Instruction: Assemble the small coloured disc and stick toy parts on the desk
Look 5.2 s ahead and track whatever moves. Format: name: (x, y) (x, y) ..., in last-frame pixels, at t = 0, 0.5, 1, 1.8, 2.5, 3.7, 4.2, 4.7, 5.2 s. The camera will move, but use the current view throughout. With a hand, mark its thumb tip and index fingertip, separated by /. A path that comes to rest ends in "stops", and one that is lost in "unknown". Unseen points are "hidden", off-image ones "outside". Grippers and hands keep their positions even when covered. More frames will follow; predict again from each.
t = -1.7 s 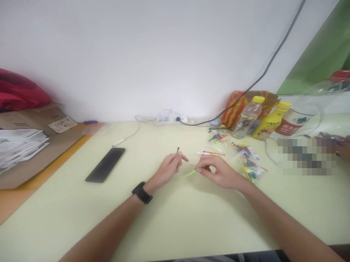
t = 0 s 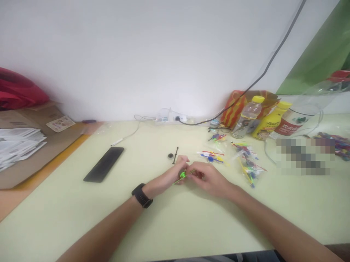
green toy stick: (182, 178) (184, 179) (183, 180) (183, 184) (187, 175) (191, 163) (192, 170) (191, 165) (193, 170)
green toy disc: (183, 175) (182, 178) (183, 176) (184, 178) (186, 175) (190, 161) (191, 164) stops
left hand: (187, 156)/(191, 165) (184, 153)/(192, 163) (189, 159)/(190, 173) (188, 158)/(198, 170) (196, 180)/(196, 167) (189, 161)/(190, 165) (191, 164)/(193, 162) (190, 162)/(191, 164) (191, 164)/(192, 166)
right hand: (191, 177)/(189, 180) (189, 181)/(182, 177) (190, 179)/(189, 180) (190, 179)/(193, 181) (191, 176)/(189, 178) (203, 158)/(198, 155) (194, 163)/(196, 163) (201, 162)/(197, 154) (195, 164)/(197, 161)

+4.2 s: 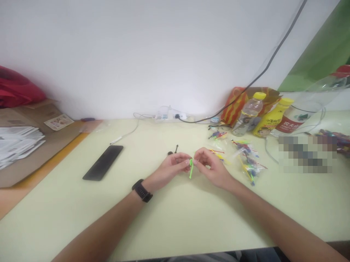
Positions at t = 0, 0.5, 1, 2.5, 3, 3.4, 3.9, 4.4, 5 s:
black toy stick: (176, 149) (176, 149) (176, 149) (176, 149) (176, 149) (176, 149) (176, 149) (172, 153) (180, 159)
left hand: (191, 162)/(192, 160) (190, 160)/(190, 162) (191, 162)/(191, 163) (189, 160)/(191, 161) (191, 161)/(192, 161) (192, 159)/(194, 161) (175, 155)/(173, 148) (177, 156)/(180, 155) (182, 156)/(184, 159)
right hand: (194, 161)/(196, 161) (200, 159)/(197, 152) (195, 162)/(196, 159) (200, 155)/(201, 162) (194, 160)/(194, 161) (194, 164)/(192, 163) (208, 161)/(209, 165) (206, 161)/(209, 163) (193, 167)/(190, 162)

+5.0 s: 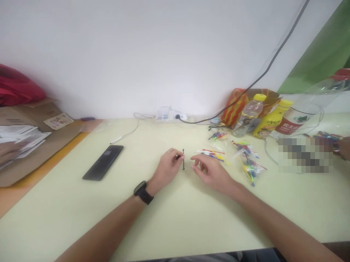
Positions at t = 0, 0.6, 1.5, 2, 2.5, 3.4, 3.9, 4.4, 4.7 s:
black toy stick: (184, 159) (192, 155) (192, 155) (187, 161) (187, 162) (187, 164) (186, 164) (189, 164) (190, 164)
black toy disc: (178, 156) (179, 156) (181, 156) (182, 161) (184, 162) (187, 165) (184, 162) (188, 162) (188, 163)
left hand: (183, 157)/(185, 160) (187, 165)/(192, 165) (183, 161)/(186, 155) (190, 167)/(191, 161) (190, 167)/(191, 163) (189, 166)/(191, 165) (188, 166)/(185, 165) (187, 165)/(187, 161) (187, 165)/(187, 162)
right hand: (193, 168)/(191, 163) (194, 162)/(191, 163) (196, 159)/(191, 152) (191, 165)/(189, 167) (193, 165)/(190, 168) (195, 167)/(189, 172) (192, 164)/(190, 166) (196, 160)/(194, 155) (199, 160)/(202, 141)

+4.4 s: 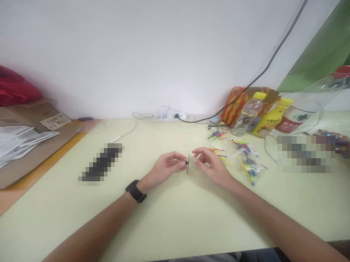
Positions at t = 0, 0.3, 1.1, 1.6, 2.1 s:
right hand: (195, 160)/(193, 155) (198, 160)/(201, 141) (191, 166)/(192, 163) (194, 165)/(198, 166) (191, 168)/(189, 167)

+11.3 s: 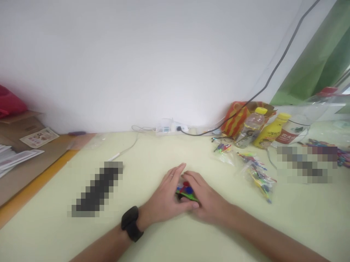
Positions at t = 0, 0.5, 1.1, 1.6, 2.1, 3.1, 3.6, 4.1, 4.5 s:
black toy stick: (182, 198) (178, 208) stops
small clear plastic bag: hidden hidden (197, 132) (198, 134) (196, 180) (182, 187) (183, 185) (177, 193) (178, 198)
left hand: (197, 206)/(187, 165) (200, 216)/(200, 184) (195, 201)/(195, 183) (195, 197)/(193, 177) (171, 188)/(177, 176) (169, 188)/(173, 182) (166, 185)/(170, 181) (172, 191)/(172, 182) (167, 188)/(175, 177)
right hand: (187, 200)/(180, 178) (198, 136)/(195, 137) (193, 131)/(196, 134) (213, 135)/(209, 132) (205, 162)/(203, 156) (198, 183)/(201, 174) (198, 183)/(201, 184) (192, 207)/(183, 193) (204, 234)/(180, 200)

